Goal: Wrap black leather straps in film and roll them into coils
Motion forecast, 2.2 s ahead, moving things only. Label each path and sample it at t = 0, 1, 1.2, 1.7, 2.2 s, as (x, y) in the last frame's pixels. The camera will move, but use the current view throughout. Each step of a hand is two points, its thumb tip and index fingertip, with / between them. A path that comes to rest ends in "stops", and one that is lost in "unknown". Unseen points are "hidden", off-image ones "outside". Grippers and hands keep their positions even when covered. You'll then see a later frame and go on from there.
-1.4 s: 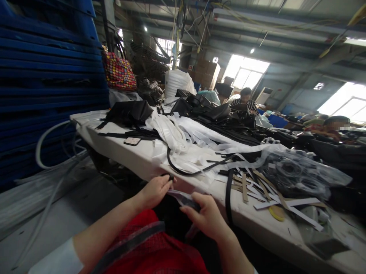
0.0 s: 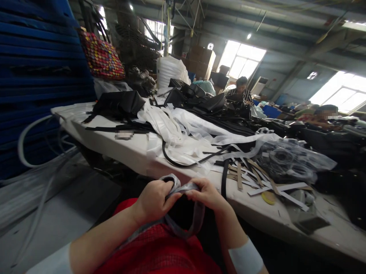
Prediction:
black leather strap in film sleeve: (181, 188) (177, 185) (170, 184) (161, 175) (187, 193)
left hand: (180, 193)/(173, 194) (176, 186)/(168, 191) (163, 166)/(168, 190) (161, 154)/(165, 156) (182, 189)/(174, 210)
right hand: (185, 194)/(183, 197) (192, 192)/(186, 200) (190, 183)/(184, 191) (170, 214)/(163, 227) (213, 178)/(201, 177)

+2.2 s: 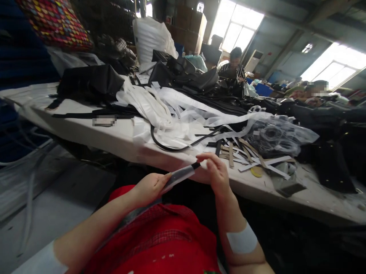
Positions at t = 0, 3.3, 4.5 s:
black leather strap in film sleeve: (178, 176) (185, 207) (178, 217)
left hand: (173, 173)/(166, 193) (181, 196)/(184, 198) (184, 198)/(187, 204)
right hand: (205, 159)/(192, 159) (241, 160)/(239, 159) (189, 218)/(192, 221)

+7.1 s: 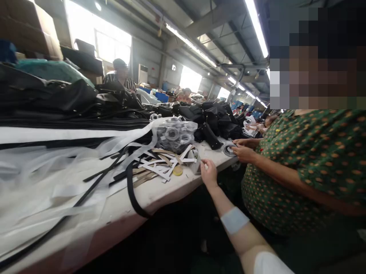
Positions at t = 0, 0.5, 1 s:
piece of clear tape: (201, 161) (205, 165) (159, 206)
right hand: (200, 165)/(197, 164) (204, 164)/(204, 168) (159, 205)/(161, 209)

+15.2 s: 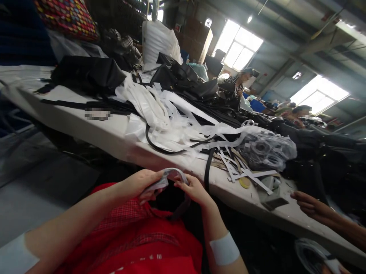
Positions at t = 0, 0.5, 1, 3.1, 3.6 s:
black leather strap in film sleeve: (167, 177) (137, 155) (133, 166) hidden hidden
left hand: (164, 172)/(160, 192) (126, 139)/(133, 151) (132, 150)/(134, 163) unknown
right hand: (176, 183)/(174, 180) (181, 180)/(180, 171) (194, 171)/(188, 177) outside (258, 184)/(249, 187)

